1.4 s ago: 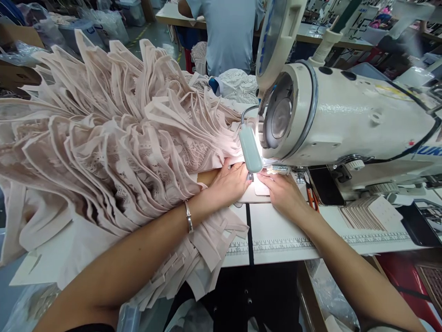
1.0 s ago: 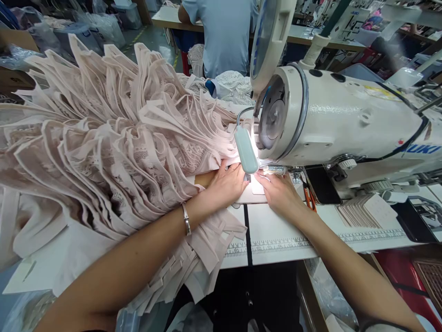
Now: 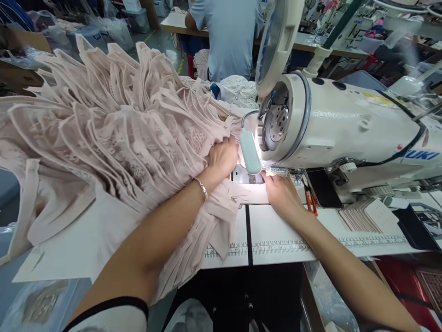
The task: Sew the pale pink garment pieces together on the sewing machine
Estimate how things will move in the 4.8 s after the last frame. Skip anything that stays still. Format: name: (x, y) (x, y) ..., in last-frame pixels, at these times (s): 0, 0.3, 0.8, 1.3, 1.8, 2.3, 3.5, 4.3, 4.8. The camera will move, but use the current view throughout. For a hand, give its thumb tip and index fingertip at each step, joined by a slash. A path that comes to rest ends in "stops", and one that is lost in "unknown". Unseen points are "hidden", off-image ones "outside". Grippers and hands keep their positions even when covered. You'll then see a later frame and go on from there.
pale pink lace garment: hidden (208, 169) (217, 175) (211, 175) (213, 171) (220, 177) (221, 175) (219, 173) (218, 170)
small pink fastener tab: hidden hidden (290, 188) (277, 192) (271, 194) (258, 187) (259, 187) (262, 190) (261, 190)
left hand: (234, 147)/(234, 145) (233, 181)/(233, 184) (220, 209)/(222, 216) (228, 192)/(234, 194) (239, 185)/(248, 184) (244, 191)/(249, 186) (252, 197)/(255, 196) (252, 192)/(257, 186) (251, 190)/(256, 186)
right hand: (272, 183)/(260, 179) (256, 192)/(248, 185) (256, 199)/(260, 205) (286, 193)/(279, 191) (272, 193)/(271, 191) (262, 183)/(263, 188) (268, 188)/(253, 183) stops

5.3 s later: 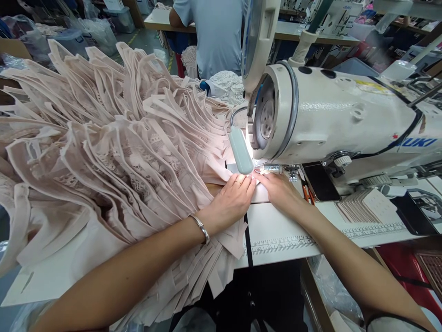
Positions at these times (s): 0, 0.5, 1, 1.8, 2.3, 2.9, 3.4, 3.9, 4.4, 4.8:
pale pink lace garment: (212, 170) (212, 168) (211, 169) (212, 169) (211, 168) (210, 166) (211, 166) (210, 163) stops
left hand: (246, 189)/(253, 183) (239, 182)/(239, 187) (242, 186)/(245, 191) (240, 192)/(241, 191) (240, 190)/(241, 191) (244, 186)/(245, 183) (246, 183)/(247, 173) (245, 179)/(244, 177) (247, 181)/(247, 169) (246, 182)/(246, 168)
right hand: (265, 184)/(251, 180) (268, 187)/(250, 185) (269, 185)/(255, 189) (265, 191)/(251, 196) (266, 190)/(249, 190) (267, 187)/(248, 181) (267, 186)/(249, 177) unknown

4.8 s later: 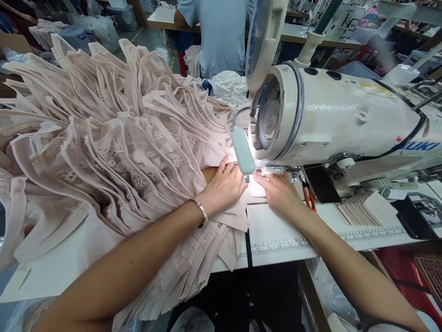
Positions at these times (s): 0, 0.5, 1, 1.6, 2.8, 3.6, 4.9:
pale pink lace garment: (211, 160) (210, 160) (210, 159) (208, 147) (203, 144) hidden hidden
pale pink lace garment: hidden hidden hidden hidden (204, 181) (204, 172) (213, 181)
small pink fastener tab: hidden hidden hidden hidden (383, 212) hidden (255, 189)
left hand: (247, 182)/(246, 169) (246, 182)/(245, 170) (245, 181)/(242, 171) (225, 161)/(230, 162) (196, 280)/(192, 264) (230, 187)/(240, 187) (243, 198)/(253, 191)
right hand: (269, 185)/(253, 177) (262, 184)/(252, 176) (260, 183)/(254, 176) (246, 202)/(242, 191) (244, 217)/(239, 203) unknown

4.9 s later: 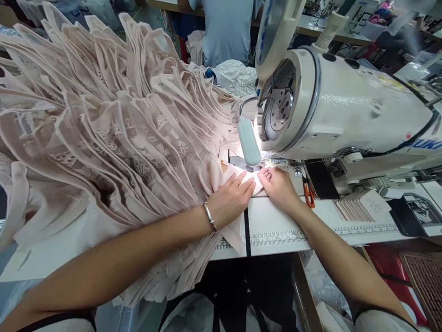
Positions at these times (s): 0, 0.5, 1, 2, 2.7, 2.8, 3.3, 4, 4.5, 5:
pale pink lace garment: (214, 172) (214, 172) (215, 167) (215, 165) (215, 163) (215, 163) (213, 160) (214, 167) stops
left hand: (244, 190)/(254, 185) (247, 189)/(254, 183) (252, 189)/(258, 183) (252, 185)/(256, 180) (251, 183)/(255, 177) (250, 183)/(255, 176) (238, 175)/(244, 177) (247, 178)/(249, 183) (245, 180)/(245, 185) (239, 181)/(245, 181)
right hand: (261, 174)/(262, 181) (260, 177)/(254, 178) (271, 181)/(251, 174) (267, 179)/(250, 171) (265, 179)/(251, 173) (266, 179)/(252, 174) (268, 182)/(251, 178) (272, 177)/(258, 179) (267, 183)/(254, 188) (267, 184)/(251, 186)

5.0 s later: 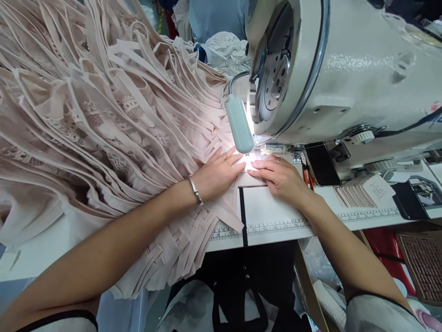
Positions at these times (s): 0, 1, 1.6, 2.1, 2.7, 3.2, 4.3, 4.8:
pale pink lace garment: (205, 155) (204, 151) (207, 150) (205, 144) (205, 142) (205, 143) (207, 129) hidden
small pink fastener tab: hidden hidden hidden hidden hidden hidden (383, 190) (372, 189)
left hand: (234, 171)/(241, 170) (248, 172)/(245, 153) (240, 160)/(240, 163) (240, 161)/(242, 151) (240, 161)/(244, 145) (240, 161)/(244, 145) (226, 185)/(234, 180) (231, 171)/(231, 170)
right hand: (264, 173)/(247, 175) (264, 169)/(245, 162) (262, 164)/(254, 160) (267, 166)/(251, 159) (268, 167)/(250, 158) (266, 166)/(250, 156) (291, 180)/(299, 186) (358, 194)/(369, 195)

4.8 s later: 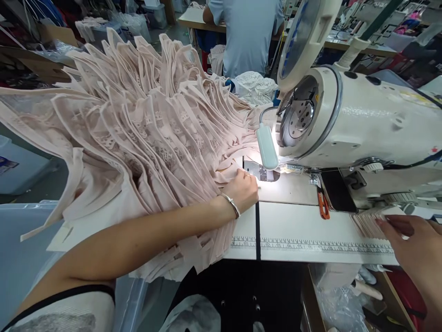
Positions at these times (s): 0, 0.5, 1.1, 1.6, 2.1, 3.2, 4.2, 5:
pale pink lace garment: (224, 175) (222, 171) (231, 175) (231, 178) (230, 175) (229, 171) (227, 168) (228, 167)
small pink fastener tab: (390, 219) (334, 205) (277, 190) (273, 190) (272, 187) (274, 188) stops
left hand: (250, 184)/(249, 183) (252, 179)/(251, 182) (259, 187)/(260, 180) (261, 192)/(264, 187) (258, 193)/(268, 191) (266, 192)/(269, 189) (262, 189)/(270, 184) (262, 186)/(267, 182)

